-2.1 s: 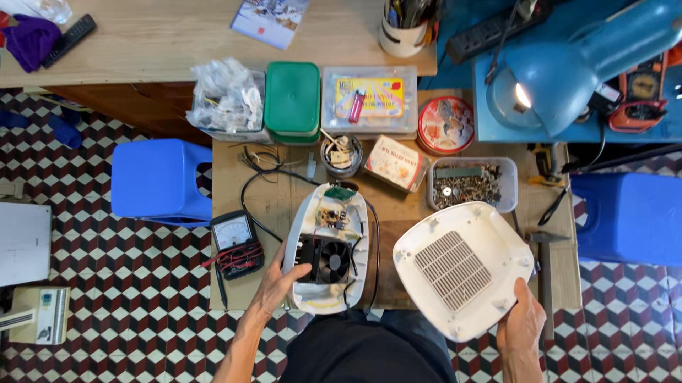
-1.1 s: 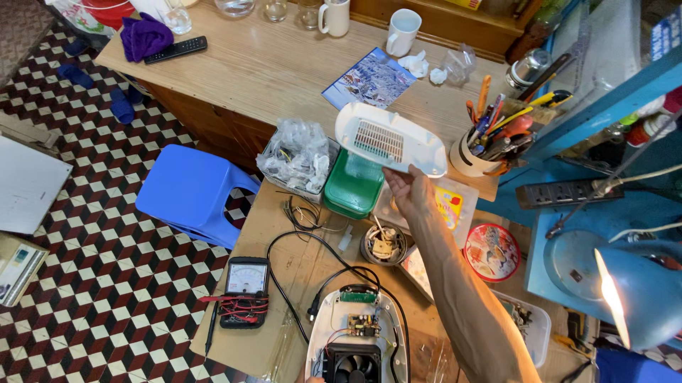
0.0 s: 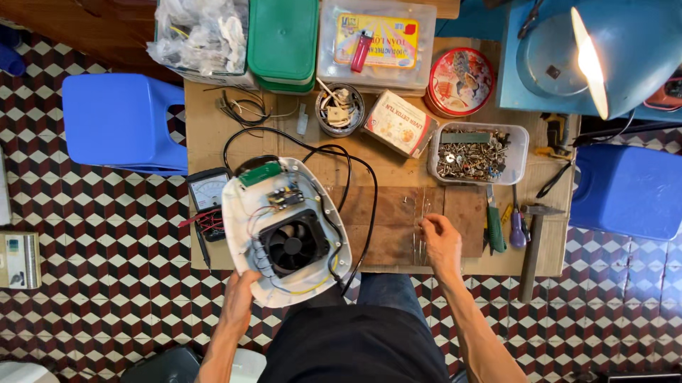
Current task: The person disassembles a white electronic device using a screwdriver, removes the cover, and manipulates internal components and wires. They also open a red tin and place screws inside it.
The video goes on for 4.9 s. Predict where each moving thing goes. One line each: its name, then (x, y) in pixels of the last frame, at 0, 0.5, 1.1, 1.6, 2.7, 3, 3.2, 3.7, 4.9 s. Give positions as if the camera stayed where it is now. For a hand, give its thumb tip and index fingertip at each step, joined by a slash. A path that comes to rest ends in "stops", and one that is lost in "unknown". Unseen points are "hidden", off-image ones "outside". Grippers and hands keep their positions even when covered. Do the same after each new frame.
white device body with fan: (285, 231) (267, 259) (326, 238) (324, 246) (318, 241) stops
round red tin: (460, 85) (460, 85) (460, 85) (460, 85) (473, 83) (479, 91) (489, 107) (478, 239) (429, 234)
round patterned tin lid: (462, 81) (462, 81) (462, 81) (462, 81) (473, 80) (480, 82) (490, 103) (478, 238) (458, 282)
left hand: (256, 273)/(263, 267) (242, 305)/(248, 299) (296, 279)/(299, 272) (276, 264)/(261, 239) (456, 95)/(454, 84) (461, 103)/(461, 90) (453, 162)/(453, 151) (444, 209)/(448, 212) (430, 187)/(419, 207)
right hand: (425, 220)/(423, 217) (403, 188)/(403, 183) (406, 224)/(400, 228) (437, 175)/(439, 170) (549, 81)/(548, 74) (555, 84)/(554, 77) (558, 90)/(556, 82) (520, 245)/(523, 234) (487, 292)/(492, 282)

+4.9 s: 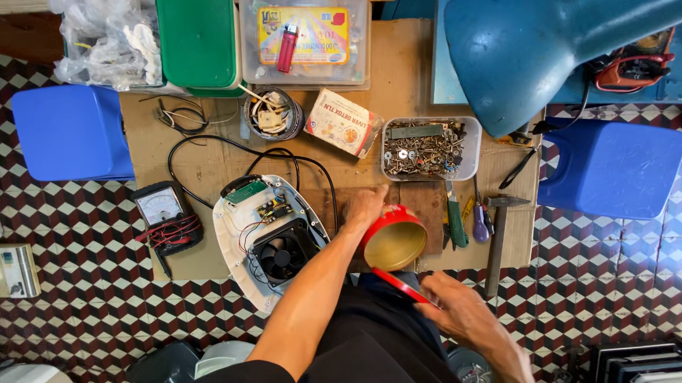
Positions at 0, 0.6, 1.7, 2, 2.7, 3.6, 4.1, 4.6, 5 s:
round red tin: (393, 238) (393, 238) (393, 238) (393, 238) (376, 243) (380, 227) (403, 229) (418, 236) (420, 242)
round patterned tin lid: (405, 288) (453, 219) (448, 225) (448, 225) (448, 225) (449, 222) (439, 236) hidden hidden
left hand: (383, 188)/(374, 208) (322, 184)/(312, 176) (298, 145)/(306, 144) (320, 181)/(323, 183) (351, 243)/(341, 230) (359, 240)/(355, 222) (386, 241)/(383, 221) (397, 244)/(389, 219) (399, 251)/(386, 227)
right hand: (417, 308)/(425, 295) (422, 238)/(432, 231) (350, 175)/(349, 171) (355, 179)/(353, 175) (359, 195)/(353, 188) (466, 250)/(472, 246) (454, 251)/(451, 244) (450, 255)/(448, 255) (449, 262)/(448, 254)

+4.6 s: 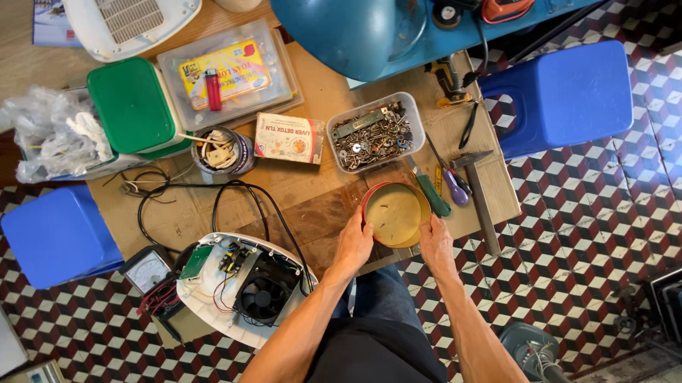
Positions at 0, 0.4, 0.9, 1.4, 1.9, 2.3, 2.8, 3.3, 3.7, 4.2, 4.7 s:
round red tin: (395, 215) (399, 220) (402, 221) (392, 213) (394, 206) (395, 205) (384, 209) (382, 211) (386, 209) (384, 211) (382, 213)
left hand: (369, 224)/(358, 205) (375, 231)/(361, 215) (357, 217)/(370, 214) (350, 203)/(362, 204) (353, 209)/(365, 205) (354, 204)/(366, 201) (337, 204)/(353, 201) (337, 207)/(353, 206) (342, 200)/(357, 206) (344, 197)/(355, 200) (341, 200)/(351, 191)
right hand: (424, 220)/(425, 221) (428, 227)/(426, 222) (425, 231)/(420, 228) (412, 227)/(413, 227) (410, 226)/(406, 229) (402, 228)/(398, 223) (405, 212)/(407, 206) (406, 213)/(408, 205) (407, 213)/(410, 208) (398, 214)/(397, 210) (397, 227)/(398, 220)

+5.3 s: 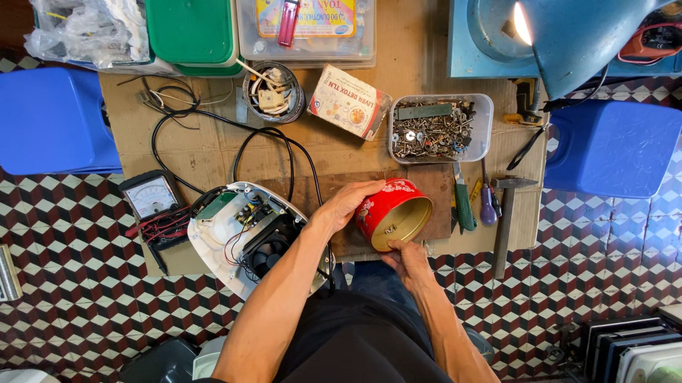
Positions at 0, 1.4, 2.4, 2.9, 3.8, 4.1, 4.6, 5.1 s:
round red tin: (393, 215) (394, 251) (407, 247) (405, 246) (401, 234) (410, 226) (405, 217) (398, 222)
left hand: (381, 183)/(390, 185) (388, 230)/(390, 226) (390, 229)/(394, 230) (391, 225)/(394, 227) (371, 239)/(378, 207) (414, 238)/(396, 196) (410, 225)/(389, 193) (397, 192)/(382, 186)
right hand: (393, 240)/(388, 239) (401, 227)/(395, 225) (417, 222)/(413, 220) (411, 219)/(409, 222) (452, 206)/(426, 215) (459, 200)/(431, 207) (450, 184)/(425, 196) (438, 169)/(415, 174)

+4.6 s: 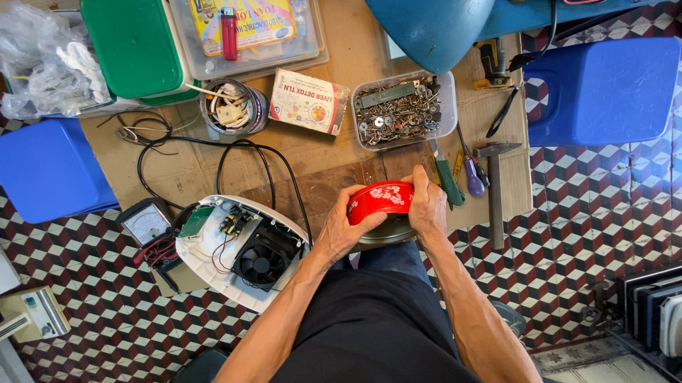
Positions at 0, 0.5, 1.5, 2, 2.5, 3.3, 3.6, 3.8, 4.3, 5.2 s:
round red tin: (383, 210) (382, 214) (373, 188) (375, 192) (372, 195) (368, 190) (369, 186) (372, 169) (433, 84) (455, 73)
clear tub of screws: (404, 110) (404, 110) (404, 110) (410, 107) (401, 89) (364, 8) outside stops
left hand: (383, 218)/(365, 187) (371, 185)/(362, 180) (345, 182)/(336, 171) (344, 197)/(334, 180) (345, 207)/(332, 189) (344, 203)/(331, 185) (341, 195)/(329, 178) (346, 175)/(336, 165) (409, 110)/(392, 98) (195, 271)/(161, 279)
right hand: (422, 168)/(403, 184) (413, 154)/(396, 162) (414, 185)/(417, 176) (443, 131)/(435, 134) (436, 120)/(431, 123) (368, 72)/(363, 78) (363, 74)/(364, 79) (438, 143)/(438, 137) (466, 255)/(462, 248) (383, 209)/(386, 192)

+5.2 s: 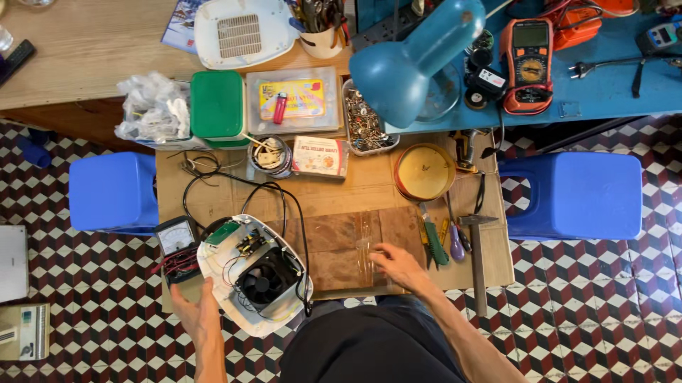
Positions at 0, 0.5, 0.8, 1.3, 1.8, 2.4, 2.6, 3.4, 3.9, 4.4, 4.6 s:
white device body with fan: (255, 274) (260, 273) (290, 267) (329, 249) (338, 259) (337, 259) (340, 259) (341, 264) stops
black power cord: (261, 186) (261, 186) (285, 184) (302, 167) (306, 174) (293, 187) stops
small dark flat part: hidden hidden hidden hidden hidden hidden hidden hidden (343, 142) (263, 147) hidden
left hand: (207, 279)/(173, 286) (226, 292)/(231, 281) (266, 300)/(274, 291) (294, 296)/(295, 301) (288, 278)/(274, 275) (278, 276)/(279, 284) (278, 275)/(279, 282) (273, 276)/(275, 286) (271, 275)/(271, 284) (269, 275)/(271, 274) (267, 277)/(262, 271)
right hand: (372, 256)/(377, 248) (299, 280)/(302, 270) (333, 251)/(334, 244) (385, 232)/(385, 224) (395, 236)/(389, 229) (384, 187)/(379, 174) (367, 138)/(368, 141) (363, 138)/(373, 135) (357, 143)/(356, 141) (269, 155)/(265, 147) (291, 161)/(292, 146)

